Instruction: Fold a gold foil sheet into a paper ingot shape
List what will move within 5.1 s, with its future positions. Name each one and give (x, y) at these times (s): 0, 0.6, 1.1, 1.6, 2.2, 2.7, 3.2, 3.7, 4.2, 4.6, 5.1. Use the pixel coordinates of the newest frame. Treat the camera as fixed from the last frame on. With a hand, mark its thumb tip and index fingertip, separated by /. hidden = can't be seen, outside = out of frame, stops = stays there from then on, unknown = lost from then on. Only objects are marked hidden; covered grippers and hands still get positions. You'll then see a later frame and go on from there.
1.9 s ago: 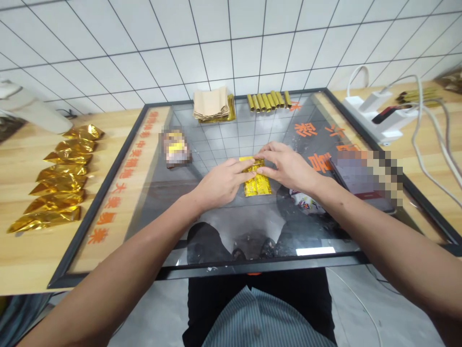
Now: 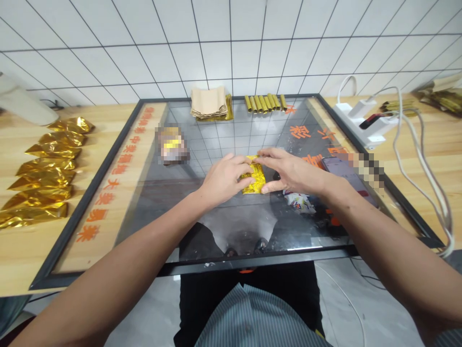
left hand: (252, 177)/(251, 176) (253, 178)/(252, 176) (253, 177)/(252, 175) (252, 177)/(251, 175) (253, 177)/(252, 176) (244, 169)/(252, 167) (242, 173)/(247, 172) (235, 177)/(249, 175) (236, 189)/(253, 187) (240, 201)/(257, 194) (240, 197)/(253, 187)
right hand: (261, 193)/(250, 162) (285, 180)/(259, 175) (282, 186)/(255, 179) (286, 198)/(261, 192) (276, 177)/(263, 176) (254, 161)/(256, 164) (249, 164)/(256, 165) stops

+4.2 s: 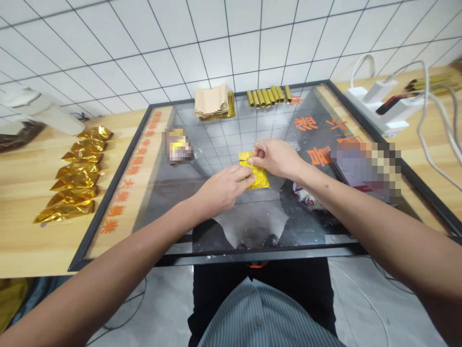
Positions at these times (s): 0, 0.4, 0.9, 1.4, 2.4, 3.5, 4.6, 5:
left hand: (237, 186)/(255, 183) (241, 198)/(258, 190) (239, 193)/(252, 183) (244, 182)/(248, 181) (253, 195)/(248, 183) (245, 183)/(250, 184) (245, 180)/(249, 182) (244, 181)/(245, 179)
right hand: (252, 160)/(256, 161) (251, 160)/(256, 160) (251, 160)/(256, 160) (252, 160)/(256, 161) (272, 182)/(266, 187) (267, 184)/(259, 179) (258, 178)/(254, 179) (257, 175)/(254, 180)

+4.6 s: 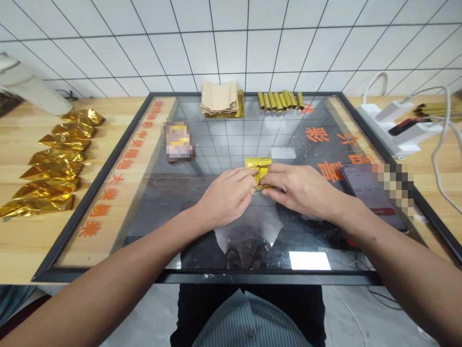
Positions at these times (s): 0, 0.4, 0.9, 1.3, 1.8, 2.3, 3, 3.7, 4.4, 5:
left hand: (252, 189)/(256, 191) (250, 189)/(251, 188) (253, 185)/(250, 190) (252, 183)/(246, 192) (252, 182)/(243, 193) (249, 182)/(245, 191) (249, 183)/(244, 191) (244, 184)/(252, 181) (246, 186)/(261, 186) (256, 196)/(261, 191)
right hand: (267, 189)/(260, 189) (265, 185)/(260, 189) (264, 186)/(269, 191) (268, 182)/(273, 188) (270, 179)/(281, 189) (270, 180)/(281, 189) (269, 182)/(278, 189) (270, 182)/(280, 184) stops

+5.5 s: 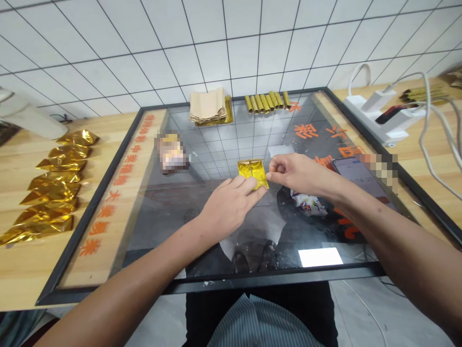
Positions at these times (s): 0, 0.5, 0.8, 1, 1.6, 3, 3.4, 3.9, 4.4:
left hand: (249, 197)/(263, 189) (247, 198)/(263, 192) (247, 199)/(264, 192) (249, 198)/(265, 191) (249, 200)/(264, 192) (255, 215)/(260, 202) (251, 218)/(261, 203) (251, 219)/(259, 203) (245, 219)/(247, 194)
right hand: (270, 177)/(275, 179) (268, 179)/(275, 180) (269, 175)/(275, 178) (267, 173)/(276, 176) (260, 178)/(273, 178) stops

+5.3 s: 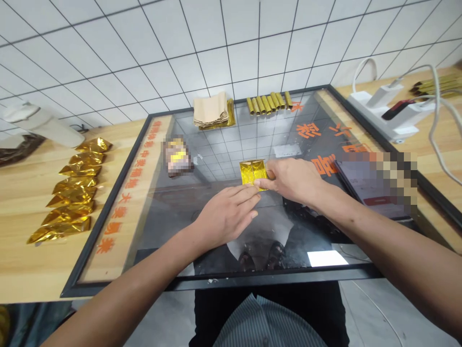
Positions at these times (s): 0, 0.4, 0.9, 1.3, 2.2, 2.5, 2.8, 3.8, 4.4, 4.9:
folded gold foil sheet: (253, 174) (254, 175) (254, 175) (254, 176) (254, 175) (254, 175) (254, 174) (254, 191) (256, 190) (259, 184)
left hand: (257, 213)/(261, 199) (256, 213)/(262, 200) (256, 214)/(262, 202) (256, 213)/(262, 203) (256, 213)/(263, 203) (255, 213)/(263, 202) (253, 211)/(262, 203) (238, 185)/(240, 184) (236, 189)/(246, 190) (244, 189)/(251, 186)
right hand: (258, 181)/(273, 179) (267, 177)/(276, 180) (269, 185)/(278, 182) (271, 189)/(279, 183) (271, 179)/(278, 181) (270, 177)/(278, 180) (266, 183)/(275, 182) (267, 189)/(272, 190) (267, 181)/(272, 184) (269, 169)/(268, 169)

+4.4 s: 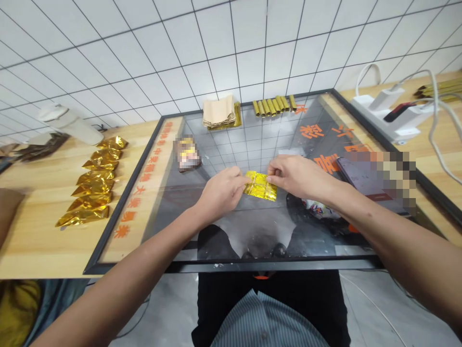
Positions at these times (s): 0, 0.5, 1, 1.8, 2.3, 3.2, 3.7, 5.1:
folded gold foil sheet: (260, 186) (263, 181) (262, 181) (261, 181) (260, 178) (257, 177) stops
left hand: (241, 184)/(250, 185) (248, 184)/(255, 182) (247, 185)/(254, 181) (247, 186)/(254, 183) (248, 184)/(252, 181) (238, 179)/(251, 178) (241, 178)/(247, 183) (246, 183)/(250, 176)
right hand: (270, 177)/(275, 180) (273, 167)/(272, 166) (274, 177)/(274, 178) (272, 183)/(270, 177) (270, 182)/(265, 175) (270, 172)/(268, 179) (269, 172)/(268, 180) (269, 180)/(263, 178)

